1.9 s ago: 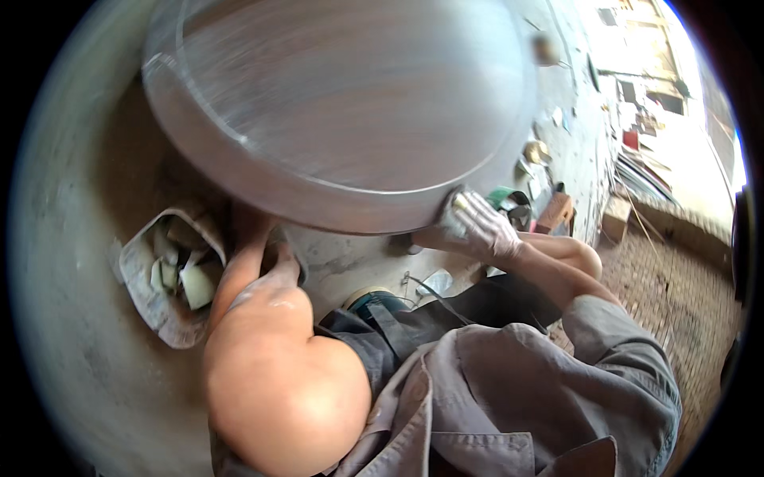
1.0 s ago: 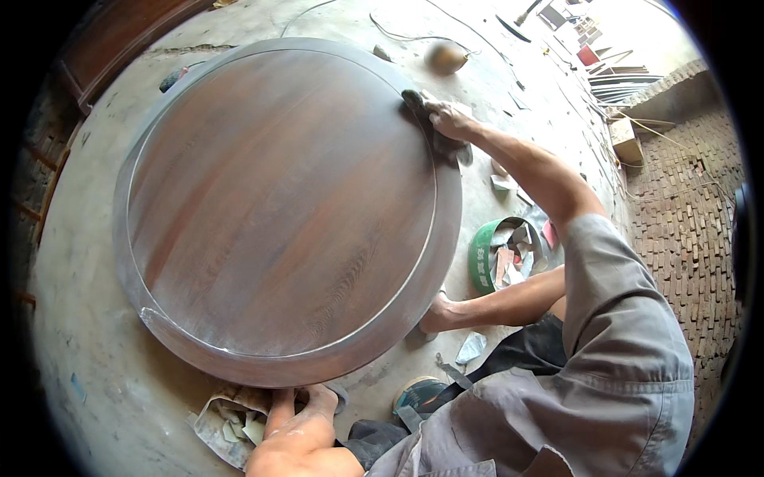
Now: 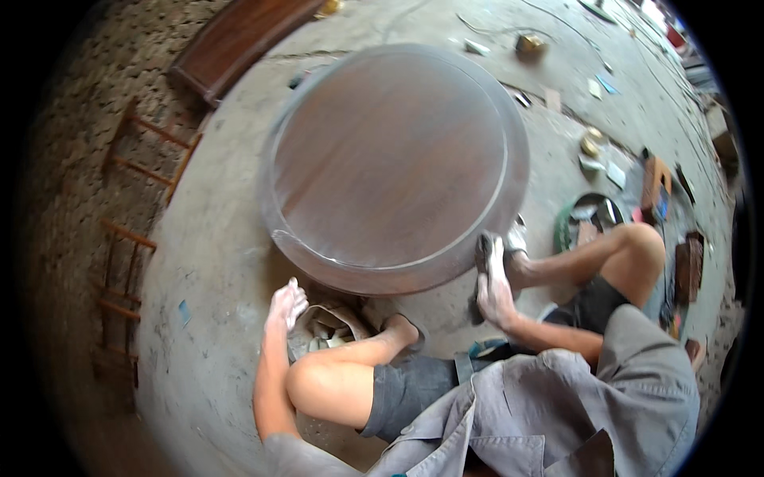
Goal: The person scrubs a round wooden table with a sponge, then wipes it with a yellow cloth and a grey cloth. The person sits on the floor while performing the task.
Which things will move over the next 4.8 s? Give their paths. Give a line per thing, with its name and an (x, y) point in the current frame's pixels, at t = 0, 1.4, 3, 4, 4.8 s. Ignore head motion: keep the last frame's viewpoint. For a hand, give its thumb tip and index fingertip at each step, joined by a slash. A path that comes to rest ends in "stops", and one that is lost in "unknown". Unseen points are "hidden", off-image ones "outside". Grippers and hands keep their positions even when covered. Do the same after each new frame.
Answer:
grey cloth: (483, 268) (450, 268) (346, 293) (367, 301) (350, 289)
left hand: (292, 279)/(299, 287) (306, 257)/(301, 253) (266, 248)/(269, 245) (251, 271)/(257, 267) (264, 264)/(270, 264)
right hand: (485, 276)/(494, 244) (483, 275)/(450, 263) (368, 300)/(342, 289) (380, 301)/(353, 290) (349, 307)/(327, 294)

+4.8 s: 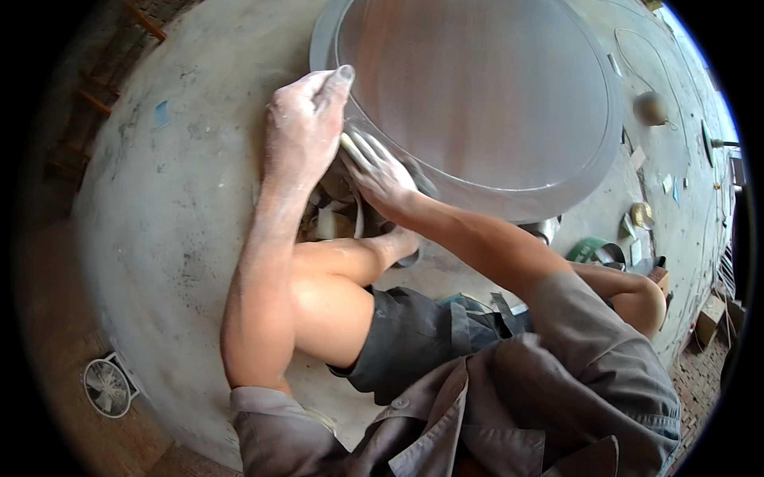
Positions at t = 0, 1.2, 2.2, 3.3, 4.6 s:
grey cloth: (384, 165) (362, 126) (493, 211) (460, 186) (394, 140)
left hand: (348, 71)/(340, 78) (331, 58)/(325, 61) (360, 130)/(349, 148) (430, 202)/(426, 205) (398, 116)/(366, 127)
right hand: (370, 183)/(353, 155) (346, 135)/(340, 104) (505, 227)/(491, 201) (463, 203)/(456, 169) (631, 228)/(620, 194)

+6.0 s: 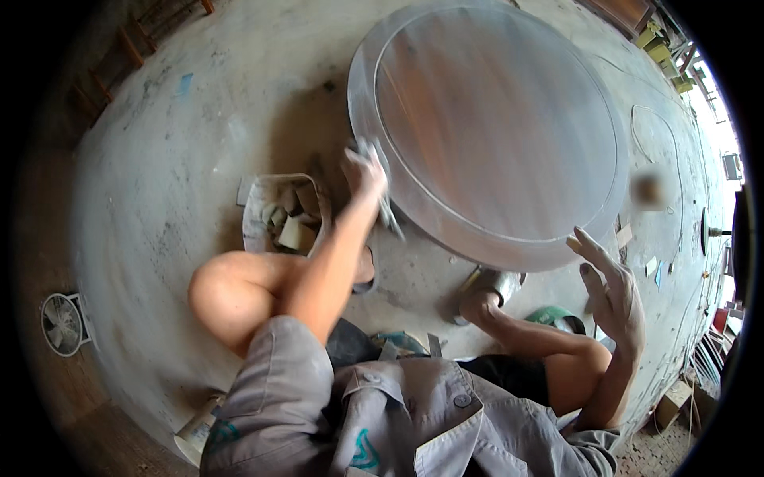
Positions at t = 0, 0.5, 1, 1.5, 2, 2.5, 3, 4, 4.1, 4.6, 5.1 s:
grey cloth: (376, 176) (423, 255) (409, 222) (379, 188) (458, 264) (353, 139) (359, 162) (373, 191) (395, 218) (392, 212) (346, 158)
left hand: (372, 144)/(356, 148) (416, 226)/(410, 224) (387, 188)/(380, 186) (365, 156)/(355, 159) (431, 233)/(421, 228) (348, 107)/(328, 114) (359, 131)/(358, 138) (370, 169)/(331, 167) (397, 198)/(355, 195) (391, 186)/(348, 184) (356, 125)/(327, 126)
right hand: (590, 268)/(581, 231) (584, 261)/(573, 234) (594, 269)/(585, 239) (598, 273)/(590, 243) (594, 270)/(587, 240) (581, 269)/(576, 248) (596, 241)/(570, 254) (623, 283)/(625, 255) (624, 281)/(622, 257) (622, 274)/(615, 251) (619, 280)/(611, 258)

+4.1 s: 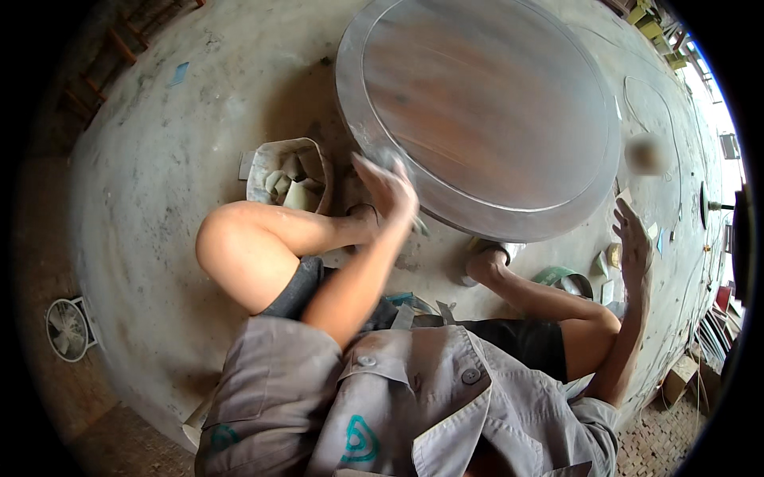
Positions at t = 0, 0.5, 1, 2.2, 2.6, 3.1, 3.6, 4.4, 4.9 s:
grey cloth: (394, 176) (391, 172) (342, 124) (348, 144) (368, 173) (335, 63) (324, 94) outside outside
left hand: (395, 156)/(353, 157) (389, 146)/(345, 147) (350, 91)/(321, 95) (341, 110)/(339, 125) (348, 148)/(351, 155) (344, 32)/(343, 43) (327, 65)/(319, 66) (325, 92)/(317, 84) (346, 103)/(333, 91)
right hand: (627, 227)/(623, 204) (625, 217)/(616, 196) (623, 221)/(612, 202) (608, 195)/(599, 179) (607, 198)/(597, 181) (606, 197)/(600, 186) (550, 161)/(541, 142) outside (412, 5)/outside

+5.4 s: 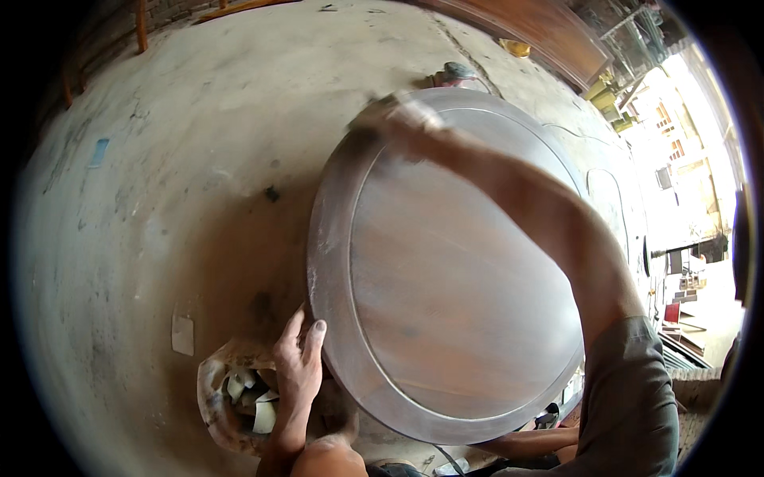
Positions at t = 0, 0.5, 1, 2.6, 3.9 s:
grey cloth: (392, 119) (370, 240) (379, 296) (489, 398) (490, 435)
left hand: (321, 323)/(310, 305) (329, 350)/(333, 346) (321, 381)/(332, 371) outside/(359, 445) (362, 372)/(350, 331)
right hand: (395, 140)/(370, 126) (334, 259)/(303, 259) (353, 327)/(319, 331) (487, 410)/(488, 408) (522, 469)/(542, 443)

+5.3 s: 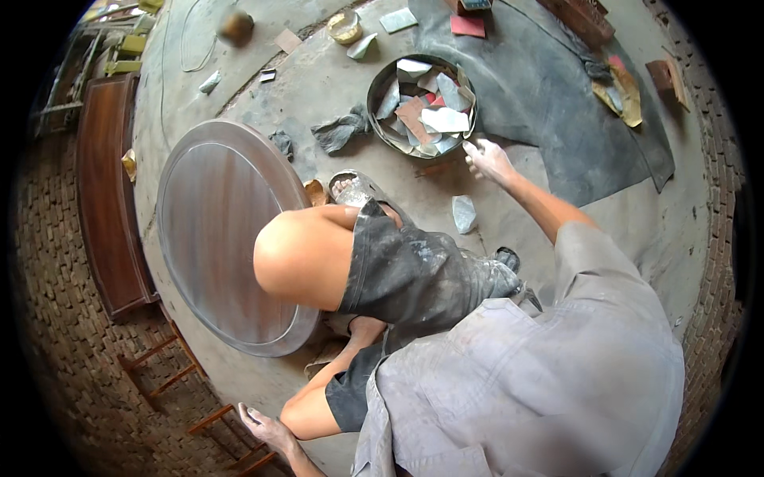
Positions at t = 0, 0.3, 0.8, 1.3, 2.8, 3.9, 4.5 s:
left hand: (248, 411)/(240, 405) (248, 413)/(243, 408) (246, 398)/(243, 397) (257, 394)/(258, 393) (259, 389)/(263, 384) (330, 313)/(327, 316) (334, 309)/(334, 307)
right hand: (464, 144)/(471, 153) (462, 139)/(460, 148) (417, 109)/(416, 107) (357, 34)/(356, 31) (364, 98)/(373, 95) (210, 108)/(207, 107) (279, 265)/(285, 267)

